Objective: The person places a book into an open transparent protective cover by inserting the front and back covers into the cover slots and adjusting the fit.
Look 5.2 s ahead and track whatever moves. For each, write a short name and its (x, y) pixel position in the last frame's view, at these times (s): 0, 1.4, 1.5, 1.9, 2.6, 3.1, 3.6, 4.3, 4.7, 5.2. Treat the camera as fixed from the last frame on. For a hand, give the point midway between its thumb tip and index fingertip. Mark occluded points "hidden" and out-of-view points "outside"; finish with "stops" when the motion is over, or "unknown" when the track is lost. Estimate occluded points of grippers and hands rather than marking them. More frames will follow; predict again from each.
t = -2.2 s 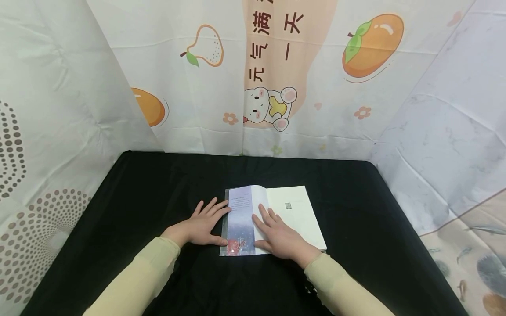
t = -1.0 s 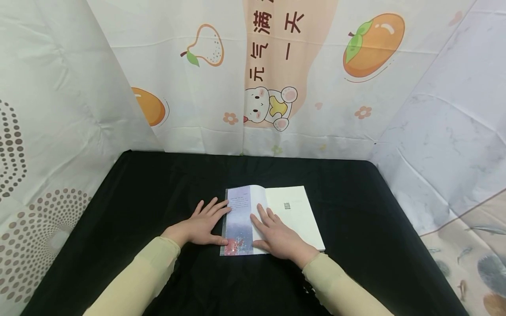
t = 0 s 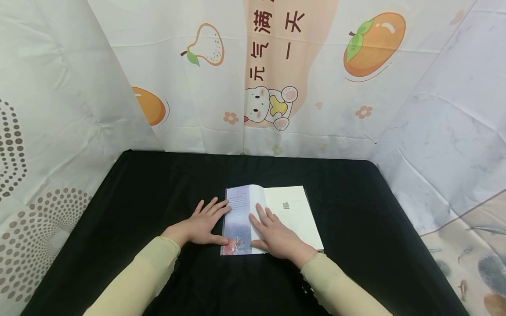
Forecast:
book with lavender cover: (268, 217) hidden hidden (267, 217) (266, 219) (264, 220) (264, 220) (263, 220) (258, 219) (248, 217)
transparent protective book cover: (224, 223) hidden hidden (223, 223) (311, 220) (310, 220) (305, 201) (305, 205) (301, 205) (291, 203)

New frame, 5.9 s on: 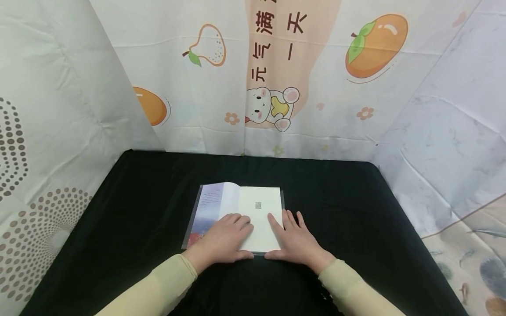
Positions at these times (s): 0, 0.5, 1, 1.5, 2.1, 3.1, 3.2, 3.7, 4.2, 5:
left hand: (257, 244) (256, 244) (254, 245) (254, 244) (254, 243) (252, 240) (254, 239) (252, 232) (250, 227) (257, 231)

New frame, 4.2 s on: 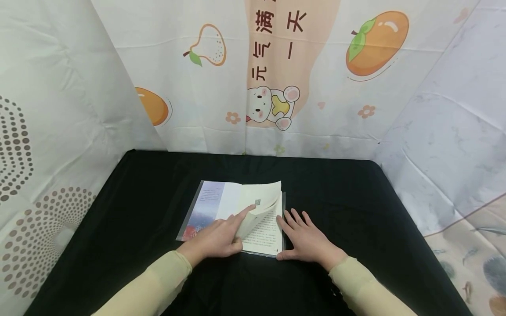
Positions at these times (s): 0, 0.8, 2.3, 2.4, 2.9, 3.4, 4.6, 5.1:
left hand: (250, 225) (258, 229) (225, 219) (224, 219) (220, 221) (218, 222) (206, 227) (203, 228)

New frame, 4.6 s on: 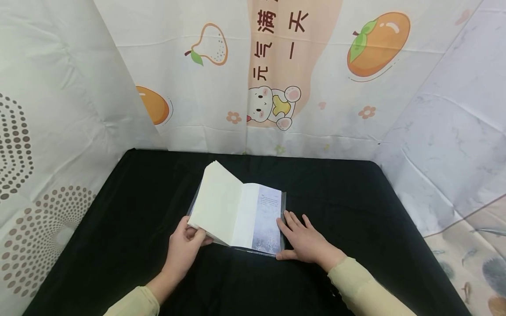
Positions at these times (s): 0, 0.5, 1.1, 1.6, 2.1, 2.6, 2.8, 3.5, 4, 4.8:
left hand: (206, 227) (203, 227) (198, 226) (195, 233) (192, 239) (190, 247) (186, 247) (212, 220) (248, 223) (259, 236)

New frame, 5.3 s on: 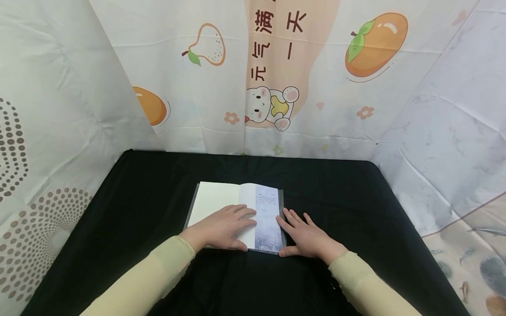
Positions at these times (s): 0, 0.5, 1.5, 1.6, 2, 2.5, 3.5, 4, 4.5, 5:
book with lavender cover: (237, 216) (237, 215) (236, 215) (236, 215) (235, 213) (232, 210) (226, 209) stops
left hand: (256, 238) (255, 242) (252, 241) (252, 241) (251, 237) (253, 231) (250, 231) (246, 232) (247, 235) (246, 238)

